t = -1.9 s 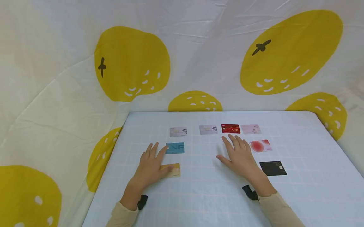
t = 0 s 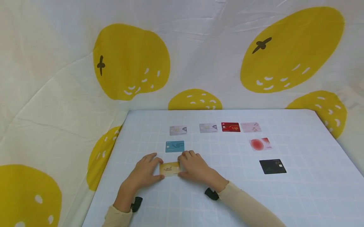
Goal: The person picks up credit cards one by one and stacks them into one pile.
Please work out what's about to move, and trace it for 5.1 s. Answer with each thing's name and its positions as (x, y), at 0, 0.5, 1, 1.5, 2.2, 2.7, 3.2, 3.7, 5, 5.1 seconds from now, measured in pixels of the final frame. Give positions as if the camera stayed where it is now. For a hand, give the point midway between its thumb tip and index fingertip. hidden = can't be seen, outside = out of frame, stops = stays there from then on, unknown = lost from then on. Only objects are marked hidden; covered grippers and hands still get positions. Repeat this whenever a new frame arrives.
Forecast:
gold card: (169, 169) (169, 169) (169, 169) (170, 169) (170, 169) (171, 170) (172, 168) (182, 162) (209, 147) (210, 146)
left hand: (162, 172) (161, 173) (161, 173) (162, 173) (162, 173) (162, 171) (163, 168) (172, 160) (199, 144) (200, 144)
right hand: (177, 169) (177, 170) (178, 170) (178, 170) (178, 170) (179, 167) (181, 165) (191, 159) (219, 144) (220, 144)

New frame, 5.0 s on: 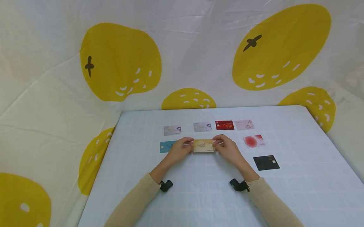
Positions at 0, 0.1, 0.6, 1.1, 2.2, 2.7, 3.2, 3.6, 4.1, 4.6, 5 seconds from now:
left hand: (193, 144) (195, 143) (198, 144) (199, 144) (199, 144) (190, 145) (168, 143) (162, 145) (160, 146) stops
right hand: (213, 143) (215, 143) (217, 143) (216, 144) (216, 144) (214, 143) (203, 143) (192, 144) (179, 143) (176, 145) (176, 147)

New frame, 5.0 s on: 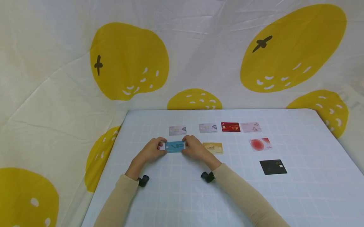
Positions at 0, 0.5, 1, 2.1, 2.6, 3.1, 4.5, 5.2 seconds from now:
teal VIP card: (175, 147) (174, 147) (174, 147) (176, 146) (183, 144) (196, 143) (213, 147) (214, 148)
left hand: (165, 148) (165, 148) (165, 147) (166, 145) (172, 144) (186, 144) (202, 147) (203, 147)
right hand: (181, 147) (181, 148) (181, 147) (184, 144) (191, 142) (206, 141) (221, 145) (222, 145)

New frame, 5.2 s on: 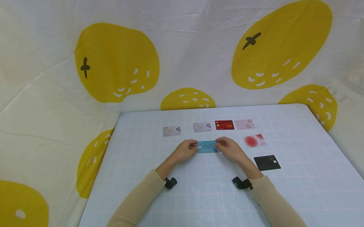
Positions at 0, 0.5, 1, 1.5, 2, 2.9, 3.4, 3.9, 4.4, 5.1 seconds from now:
left hand: (198, 147) (198, 147) (198, 146) (199, 147) (199, 147) (183, 140) (163, 132) stops
right hand: (216, 144) (216, 144) (216, 144) (215, 144) (215, 144) (211, 138) (194, 129) (181, 126) (179, 129) (178, 130)

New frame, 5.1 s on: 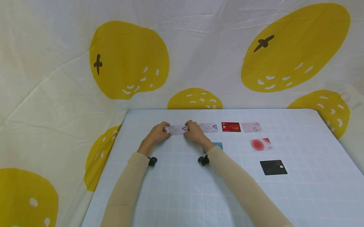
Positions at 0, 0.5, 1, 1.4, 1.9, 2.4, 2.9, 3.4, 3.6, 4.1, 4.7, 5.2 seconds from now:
pale lilac card: (179, 130) (178, 130) (178, 129) (180, 129) (186, 129) (195, 133) (205, 140) (211, 143) (212, 144) (214, 146) stops
left hand: (169, 130) (169, 130) (169, 129) (171, 129) (176, 130) (185, 134) (196, 142) (203, 146) stops
right hand: (185, 129) (185, 129) (185, 129) (187, 128) (194, 128) (203, 132) (215, 137) (222, 141) (223, 142) (224, 143) stops

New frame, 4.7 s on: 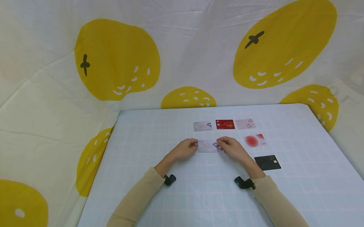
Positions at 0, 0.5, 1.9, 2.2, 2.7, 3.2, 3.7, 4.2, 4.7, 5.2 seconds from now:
left hand: (197, 145) (197, 145) (197, 145) (194, 140) (191, 130) (191, 125) stops
right hand: (218, 143) (217, 143) (217, 143) (217, 138) (215, 127) (213, 122) stops

